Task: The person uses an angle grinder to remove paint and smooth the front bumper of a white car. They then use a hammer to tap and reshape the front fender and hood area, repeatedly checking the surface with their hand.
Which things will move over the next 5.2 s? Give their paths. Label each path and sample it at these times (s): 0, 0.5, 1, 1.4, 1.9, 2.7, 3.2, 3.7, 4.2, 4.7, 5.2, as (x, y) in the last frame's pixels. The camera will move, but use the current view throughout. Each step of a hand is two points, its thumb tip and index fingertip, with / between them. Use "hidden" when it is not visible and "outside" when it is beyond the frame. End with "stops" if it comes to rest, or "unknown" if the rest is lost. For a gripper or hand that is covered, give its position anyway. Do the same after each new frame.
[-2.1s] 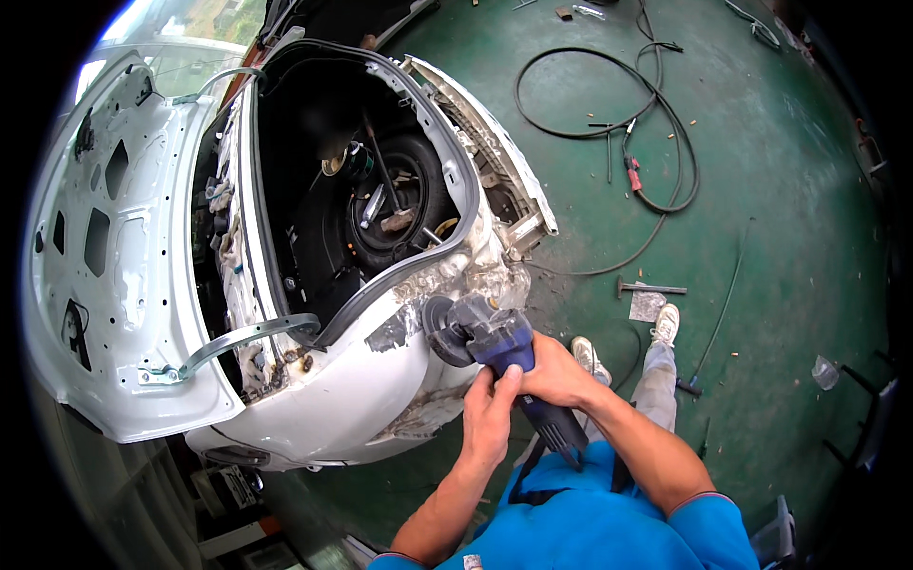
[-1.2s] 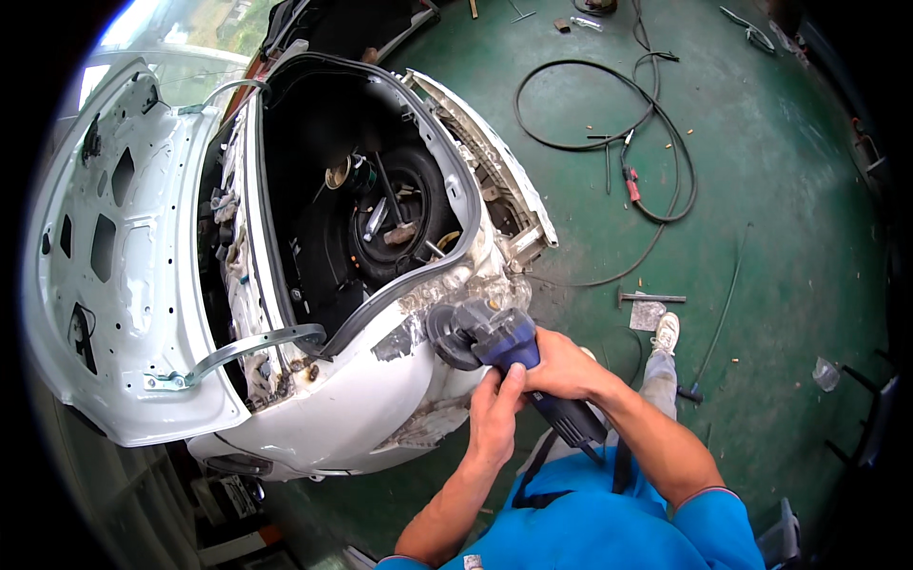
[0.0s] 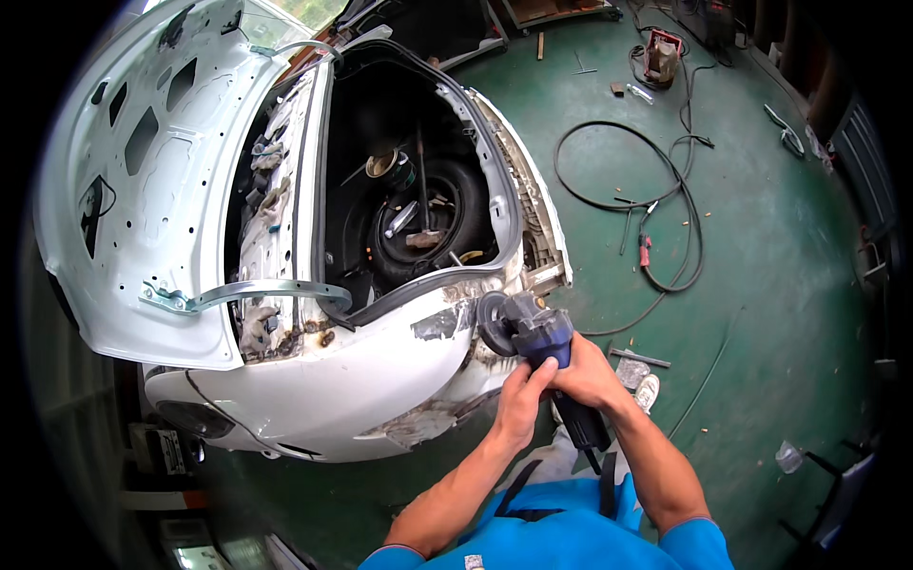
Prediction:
blue and black corded angle grinder: (546, 346) (548, 343) (555, 363) (548, 371) (535, 381) (505, 373) (620, 388) (656, 410) (662, 440) (690, 426) (710, 434)
left hand: (548, 362)/(557, 355) (551, 361)/(561, 353) (559, 384)/(565, 372) (552, 398)/(557, 380) (533, 412)/(552, 391) (512, 397)/(544, 381) (597, 494)/(597, 441) (637, 485)/(644, 476) (641, 509)/(649, 483) (593, 508)/(589, 489) (519, 499)/(513, 491)
right hand: (538, 372)/(551, 341) (540, 370)/(556, 338) (540, 392)/(561, 355) (532, 401)/(559, 365) (527, 416)/(554, 386) (519, 412)/(546, 379) (621, 390)/(639, 379) (671, 373)/(660, 384) (677, 398)/(658, 408) (707, 400)/(688, 405) (731, 405)/(710, 409)

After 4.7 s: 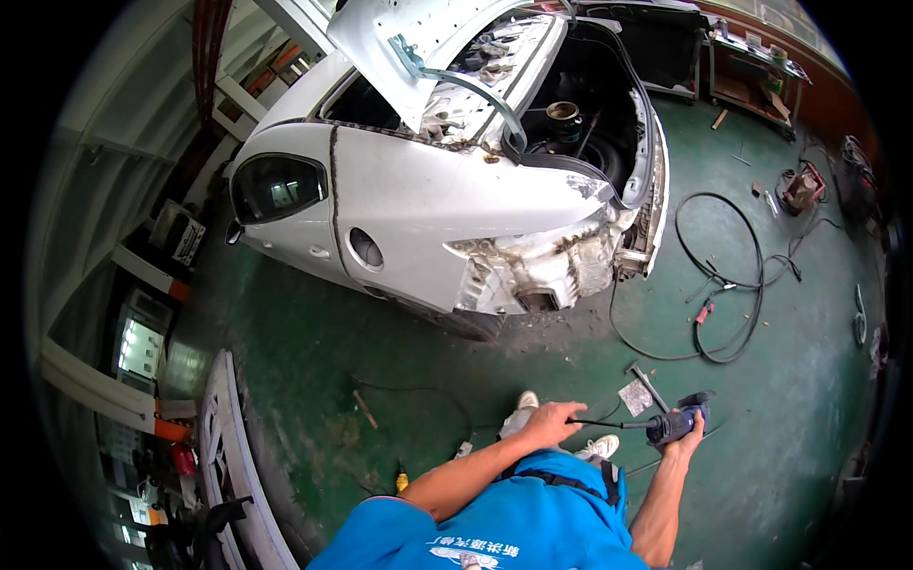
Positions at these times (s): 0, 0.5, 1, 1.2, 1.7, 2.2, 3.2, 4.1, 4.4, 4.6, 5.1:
blue and black corded angle grinder: (678, 423) (691, 440) (603, 428) (565, 440) (566, 407) (517, 389) (455, 372) stops
left hand: (578, 426)/(584, 407) (515, 393)/(516, 382) (452, 423)/(453, 411) (442, 433)/(448, 419) (455, 400)/(454, 397) (514, 404)/(516, 409) (405, 312)/(390, 315) (440, 301)/(424, 295) (413, 310)/(401, 304) (417, 304)/(406, 299) (436, 312)/(422, 306)
right hand: (702, 410)/(683, 409) (715, 430)/(697, 426) (628, 415)/(611, 417) (589, 424)/(573, 428) (561, 400)/(557, 406) (512, 389)/(522, 391) (539, 381)/(540, 371) (553, 376)/(559, 366) (538, 378)/(544, 373) (539, 376)/(544, 370) (643, 378)/(653, 376)

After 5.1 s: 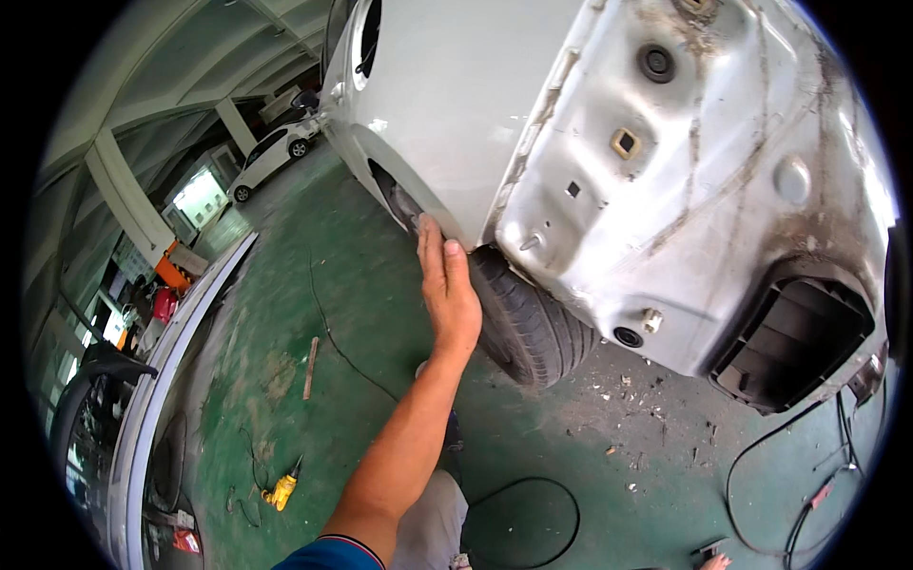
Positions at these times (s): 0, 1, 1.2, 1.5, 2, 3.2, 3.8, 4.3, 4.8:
steel body hammer: (712, 556) (467, 341) (441, 259) (450, 256) (428, 273) (406, 273) (405, 257) (402, 253) (400, 226)
left hand: (454, 240)/(434, 217) (481, 243)/(501, 238) (492, 242)/(519, 245) (490, 245)/(513, 251) (497, 248)/(512, 236) (490, 245)/(511, 239) (487, 254)/(502, 251) (493, 247)/(517, 245) (507, 248)/(522, 265)
right hand: (704, 558)/(716, 560) (475, 369)/(510, 339) (469, 299)/(504, 285) (478, 293)/(508, 281) (438, 318)/(470, 304) (437, 291)/(479, 281) (431, 278)/(473, 270) (428, 277)/(480, 262) (424, 271)/(465, 263)

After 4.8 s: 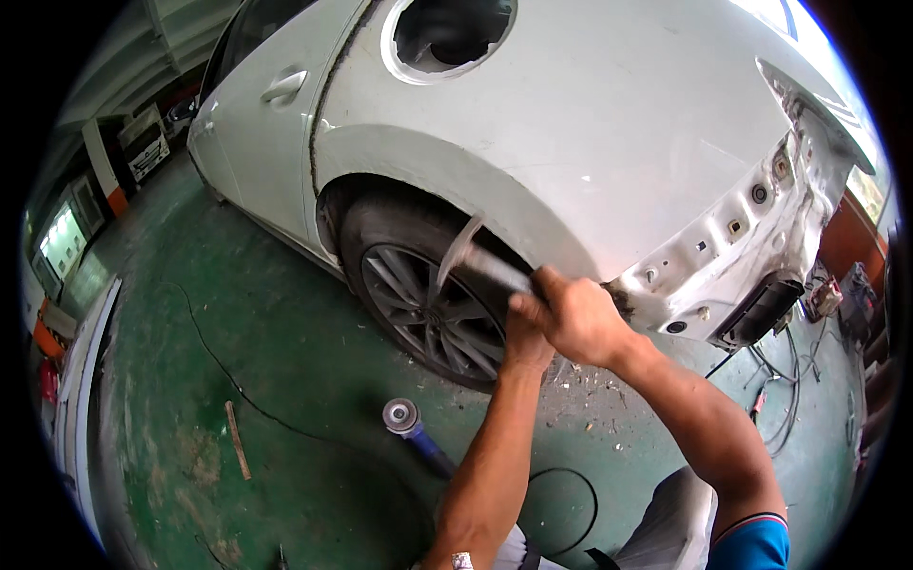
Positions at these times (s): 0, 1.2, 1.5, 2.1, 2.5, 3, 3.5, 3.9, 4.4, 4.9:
steel body hammer: (498, 272) (605, 428) (597, 442) (594, 469) (597, 465) (560, 373) (551, 343) (553, 358) (574, 346) (548, 356)
left hand: (538, 279)/(548, 293) (475, 223)/(492, 211) (492, 248)/(504, 231) (466, 212)/(471, 209) (458, 209)/(457, 202) (473, 209)/(496, 219) (499, 212)/(521, 219) (498, 214)/(523, 222) (493, 226)/(514, 225) (460, 232)/(414, 212)
right hand: (505, 318)/(538, 302) (607, 446)/(613, 445) (600, 460)/(606, 457) (597, 480)/(604, 472) (597, 472)/(603, 462) (561, 391)/(583, 379) (548, 368)/(576, 358) (551, 382)/(580, 372) (570, 369)/(567, 367) (553, 376)/(537, 361)

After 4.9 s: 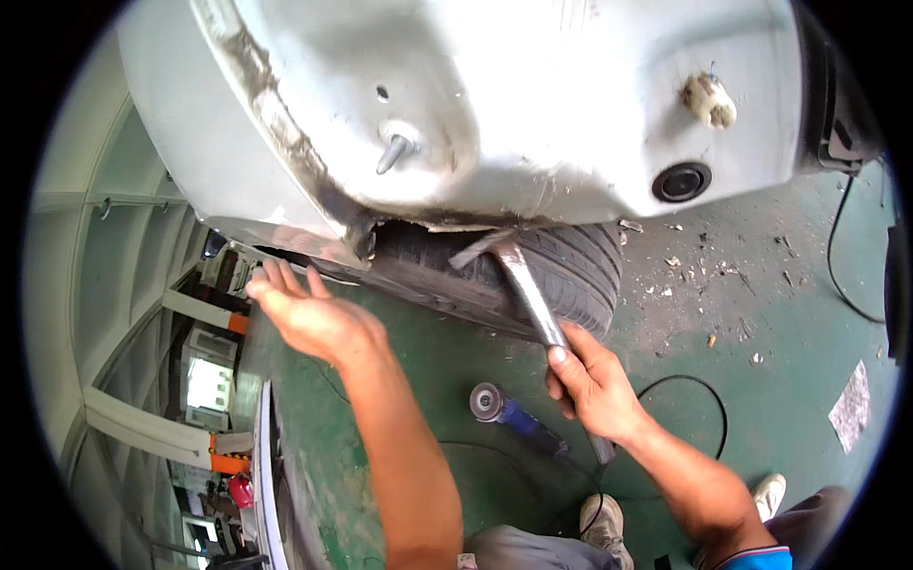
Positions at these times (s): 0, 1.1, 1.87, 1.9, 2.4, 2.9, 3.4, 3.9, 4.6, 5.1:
steel body hammer: (539, 313) (532, 297) (494, 298) (527, 294) (552, 310) (466, 312) (567, 284) (578, 318) (501, 345) (447, 306)
left hand: (247, 286)/(263, 268) (274, 280)/(275, 239) (271, 282)/(274, 240) (272, 281)/(274, 240) (273, 283)/(276, 240) (275, 279)/(282, 241) (308, 248)/(338, 212) (348, 249)/(371, 227) (377, 257)/(391, 229) (409, 273)/(419, 237)
right hand: (547, 347)/(535, 322) (510, 277)/(501, 266) (487, 306)/(485, 283) (498, 286)/(495, 276) (498, 273)/(502, 280) (461, 312)/(463, 298) (561, 304)/(556, 280) (576, 353)/(587, 351) (517, 397)/(519, 338) (476, 360)/(475, 303)

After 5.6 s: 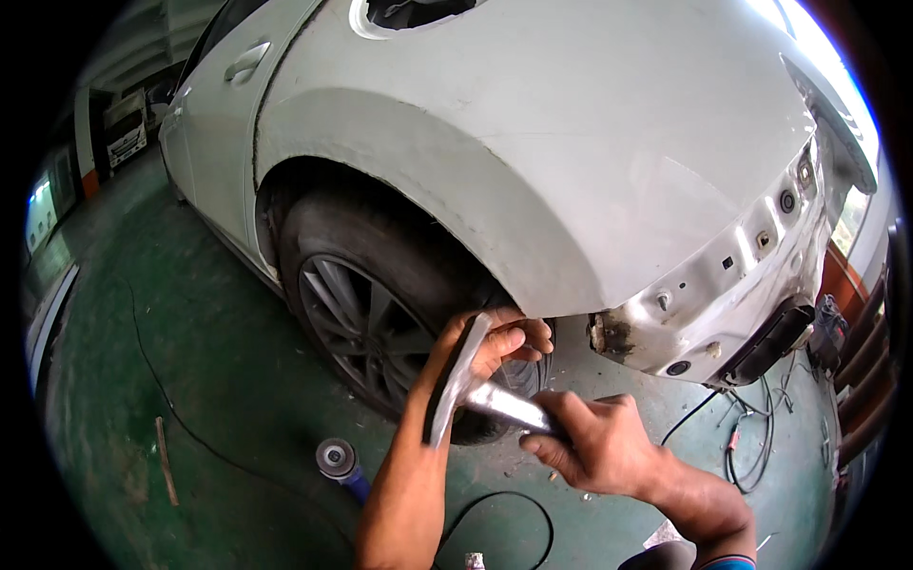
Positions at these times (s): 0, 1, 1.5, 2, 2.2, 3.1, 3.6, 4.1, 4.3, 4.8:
steel body hammer: (514, 409) (548, 433) (546, 412) (547, 435) (542, 438) (447, 325) (471, 300) (500, 341) (523, 387) (524, 462)
left hand: (520, 334)/(539, 314) (531, 297)/(518, 259) (464, 272)/(482, 255) (397, 189)/(414, 192) (403, 174)/(424, 173) (400, 185)/(422, 172) (405, 183)/(430, 172) (397, 186)/(425, 172) (385, 179)/(415, 172) (337, 157)/(364, 156)
right hand: (528, 448)/(543, 407) (561, 463)/(572, 431) (562, 450)/(572, 415) (561, 464)/(569, 436) (555, 467)/(563, 438) (462, 389)/(488, 352) (466, 368)/(499, 344) (505, 395)/(527, 369) (529, 424)/(542, 402) (540, 487)/(551, 464)

